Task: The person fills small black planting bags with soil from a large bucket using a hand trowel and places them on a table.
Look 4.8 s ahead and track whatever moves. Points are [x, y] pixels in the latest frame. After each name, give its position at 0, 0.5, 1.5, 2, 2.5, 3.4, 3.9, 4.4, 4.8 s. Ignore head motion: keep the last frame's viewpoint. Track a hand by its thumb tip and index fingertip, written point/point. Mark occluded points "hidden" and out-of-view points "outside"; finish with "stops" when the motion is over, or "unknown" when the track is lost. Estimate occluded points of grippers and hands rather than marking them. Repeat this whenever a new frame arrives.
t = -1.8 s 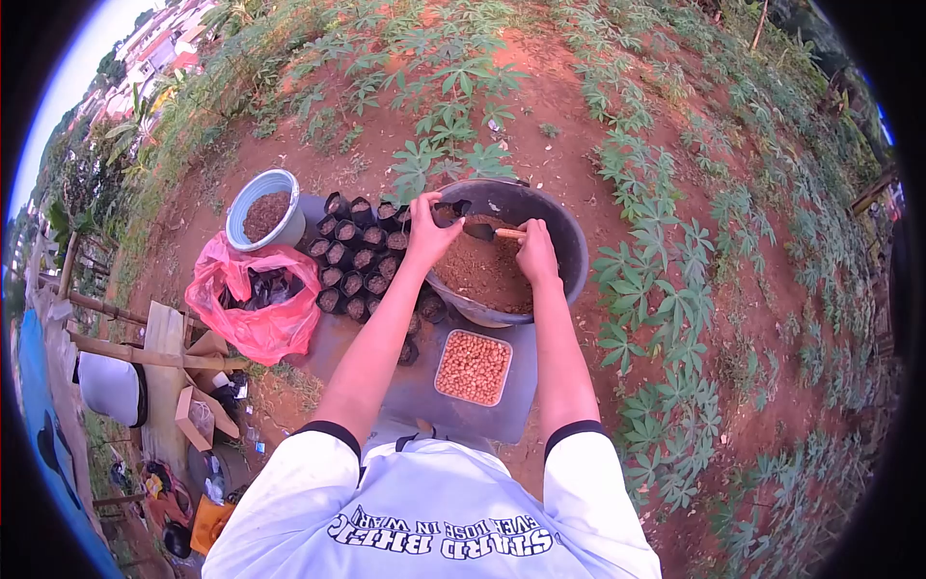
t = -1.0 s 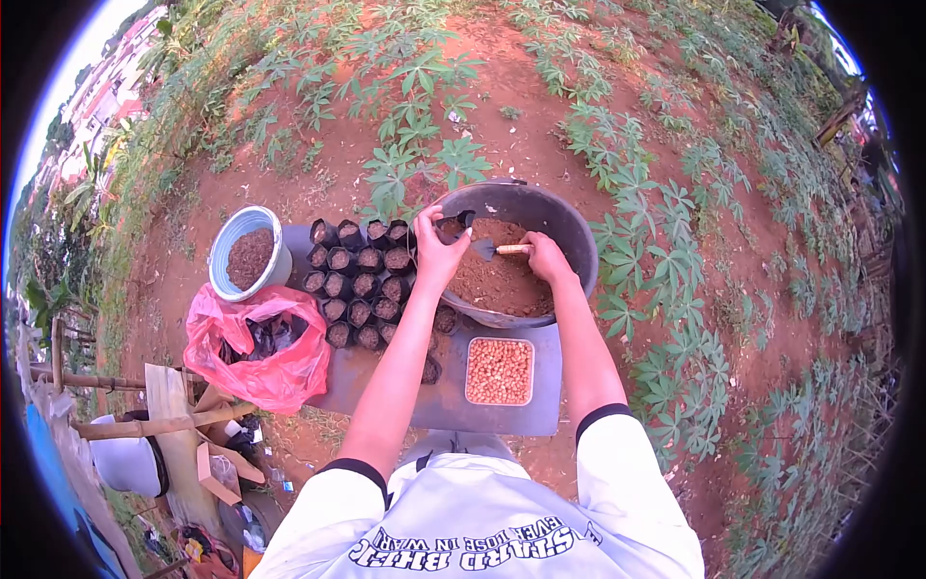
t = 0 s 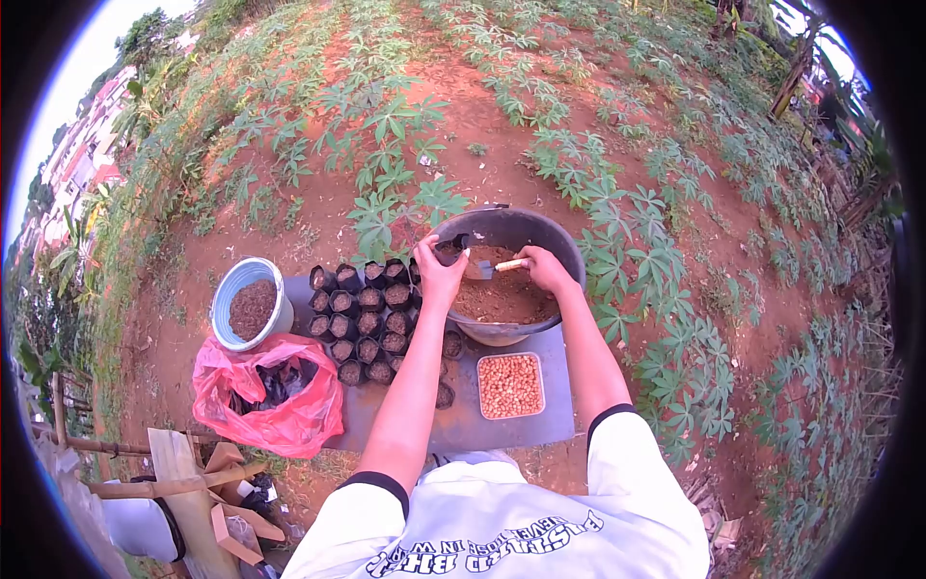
hand trowel with wooden handle: [495, 268] [514, 254] [493, 241] [489, 236] [529, 229] [537, 255] [538, 262] [552, 253] [546, 249]
small black planting bag: [450, 249] [448, 250] [449, 253] [451, 251] [453, 250] [448, 249] [443, 251] [471, 288] [465, 279]
left hand: [465, 252]/[434, 235] [466, 253]/[436, 237] [467, 255]/[436, 235] [469, 255]/[438, 234] [469, 256]/[441, 234] [466, 254]/[438, 236] [462, 254]/[434, 238] [491, 292]/[462, 276] [486, 281]/[456, 269]
right hand: [521, 262]/[519, 262] [550, 253]/[546, 254] [532, 229]/[530, 228] [522, 223]/[521, 219] [569, 231]/[564, 226] [574, 270]/[565, 263] [573, 271]/[565, 263] [589, 272]/[574, 264] [551, 285]/[544, 275]

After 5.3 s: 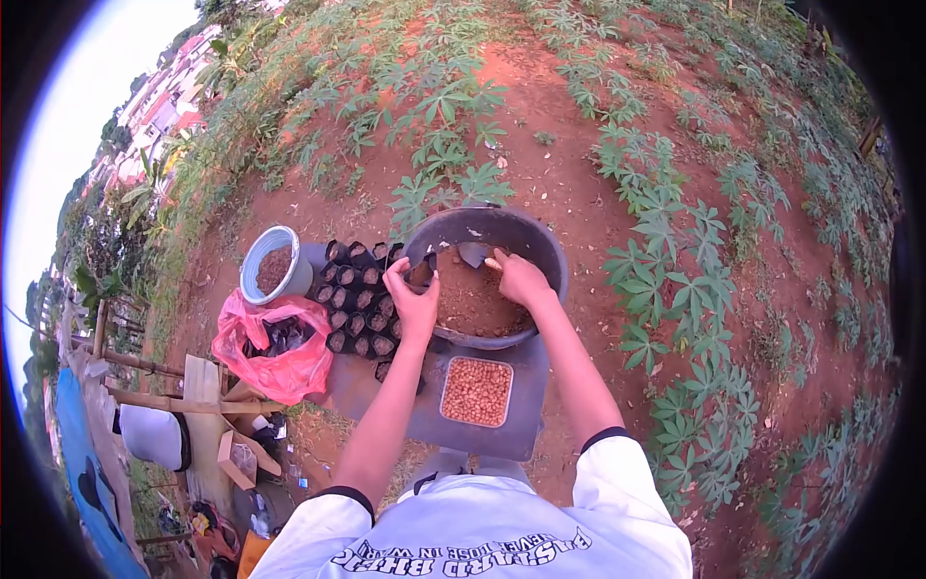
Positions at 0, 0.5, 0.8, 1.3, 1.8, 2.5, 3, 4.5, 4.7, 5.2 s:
right hand: [506, 276]/[499, 252] [506, 282]/[493, 253] [509, 276]/[495, 251] [510, 274]/[497, 259] [510, 279]/[499, 270] [513, 285]/[493, 256] [510, 282]/[497, 269] [519, 282]/[511, 270] [527, 279]/[520, 266] [524, 287]/[515, 270]

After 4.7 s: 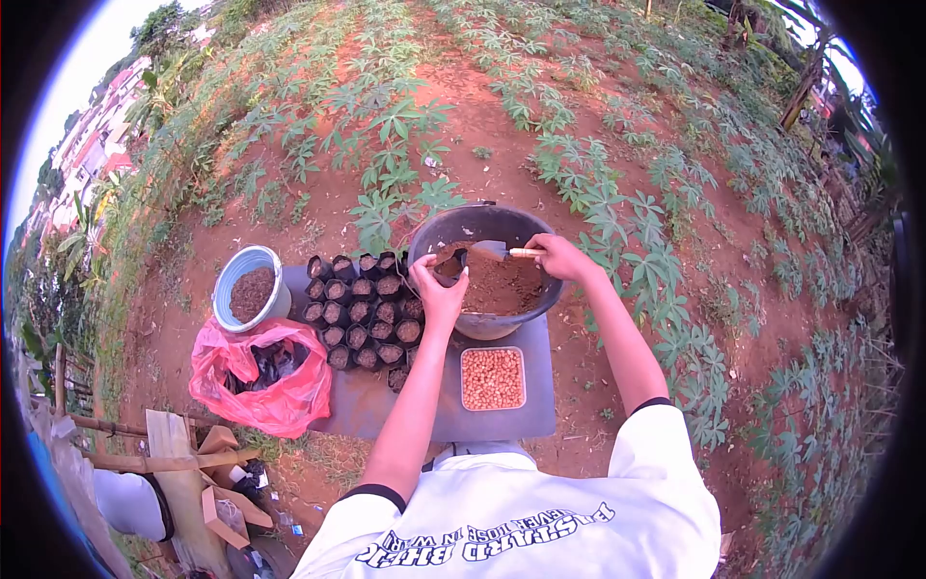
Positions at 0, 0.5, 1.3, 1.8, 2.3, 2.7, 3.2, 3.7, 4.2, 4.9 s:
hand trowel with wooden handle: [508, 252] [518, 249] [491, 256] [487, 246] [514, 232] [495, 254] [488, 259] [490, 263] [487, 267] [484, 271]
right hand: [539, 258]/[529, 249] [556, 255]/[544, 244] [530, 250]/[515, 244] [531, 241]/[510, 237] [546, 231]/[534, 215] [517, 256]/[519, 253] [509, 264]/[505, 256] [512, 271]/[508, 256] [512, 276]/[504, 262] [512, 276]/[502, 266]

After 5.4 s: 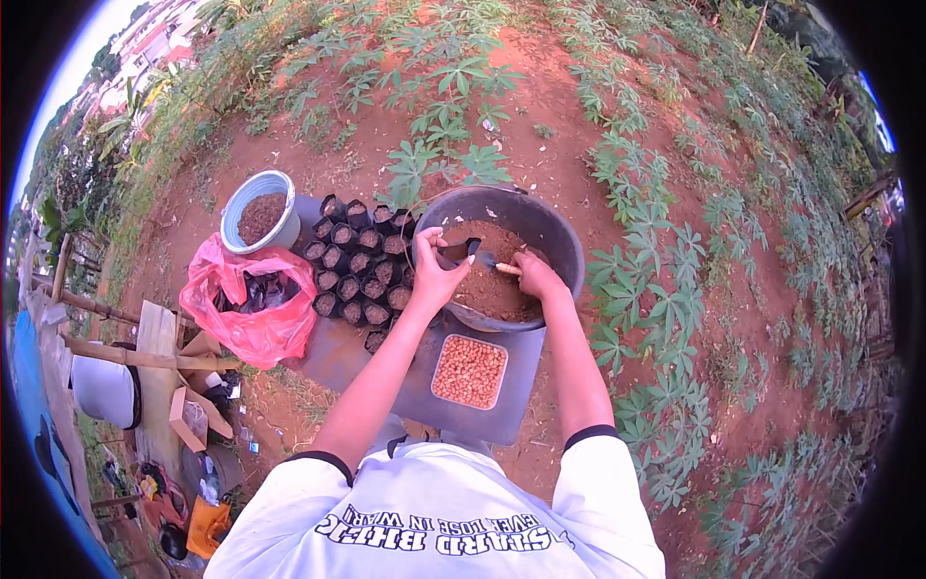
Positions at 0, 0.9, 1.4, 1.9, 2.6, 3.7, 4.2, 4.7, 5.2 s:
hand trowel with wooden handle: [496, 266] [502, 261] [494, 253] [552, 273] [576, 316] [501, 296] [529, 277] [508, 261] [504, 253]
small black planting bag: [456, 252] [429, 254] [417, 287] [459, 301] [490, 298] [462, 289] [457, 252] [426, 236] [430, 238]
left hand: [471, 261]/[439, 231] [454, 272]/[436, 237] [446, 303]/[417, 268] [481, 318]/[453, 282] [505, 313]/[484, 272] [475, 302]/[456, 260] [473, 267]/[447, 230] [447, 243]/[442, 225] [454, 246]/[438, 221]
right hand: [524, 276]/[515, 264] [530, 273]/[520, 263] [521, 269]/[514, 256] [586, 289]/[580, 272] [620, 337]/[615, 316] [547, 315]/[541, 297] [571, 303]/[566, 281] [537, 276]/[531, 257] [533, 265]/[528, 248]

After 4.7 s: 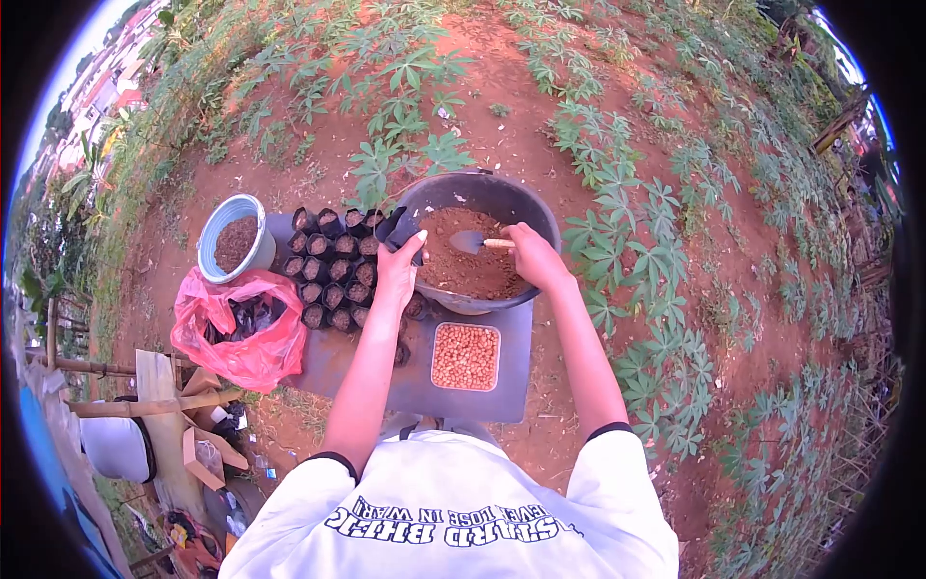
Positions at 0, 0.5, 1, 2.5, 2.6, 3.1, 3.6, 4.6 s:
hand trowel with wooden handle: [483, 242] [478, 234] [478, 239] [476, 243] [476, 242] [474, 232] [503, 222] [465, 241]
small black planting bag: [399, 230] [403, 232] [412, 234] [413, 238] [412, 239] [413, 238] [417, 238] [425, 247]
left hand: [421, 234]/[413, 218] [428, 236]/[409, 214] [438, 239]/[421, 217] [434, 244]/[423, 226] [435, 244]/[423, 225] [437, 244]/[420, 225] [441, 248]/[421, 226] [444, 253]/[414, 225]
right hand: [515, 251]/[505, 234] [509, 241]/[501, 226] [503, 245]/[503, 232] [503, 248]/[499, 243] [504, 247]/[499, 243] [502, 242]/[498, 234] [541, 234]/[535, 225] [511, 243]/[502, 233]

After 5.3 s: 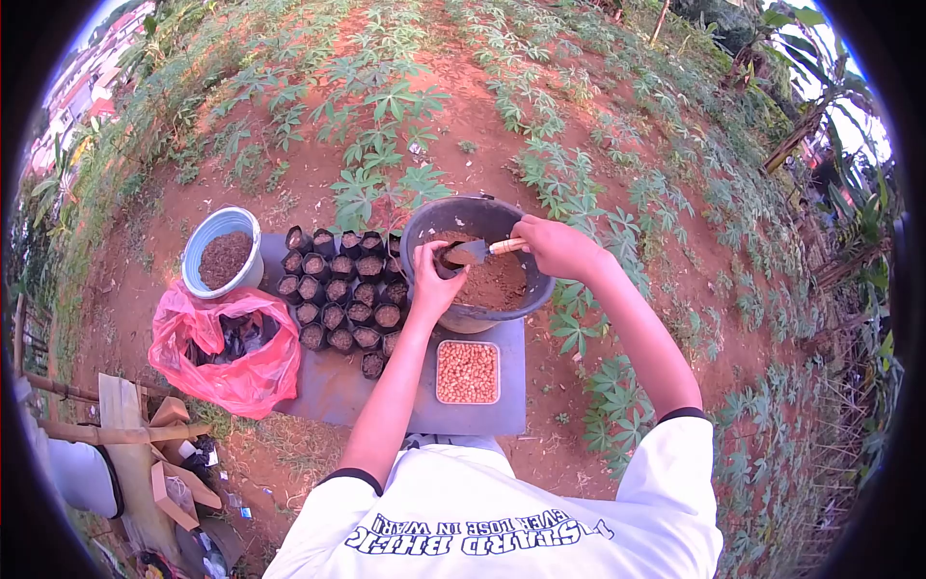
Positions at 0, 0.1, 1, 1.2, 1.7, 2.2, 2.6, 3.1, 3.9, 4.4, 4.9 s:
hand trowel with wooden handle: [488, 249] [486, 248] [509, 214] [488, 239] [477, 251] [478, 256] [476, 259] [473, 264] [468, 262] stops
right hand: [529, 249]/[521, 242] [528, 249]/[520, 241] [542, 228]/[535, 215] [517, 253]/[513, 242] [503, 265]/[500, 251] [504, 267]/[502, 250] [500, 271]/[498, 255] [498, 273]/[493, 261] [494, 271]/[489, 265] stops

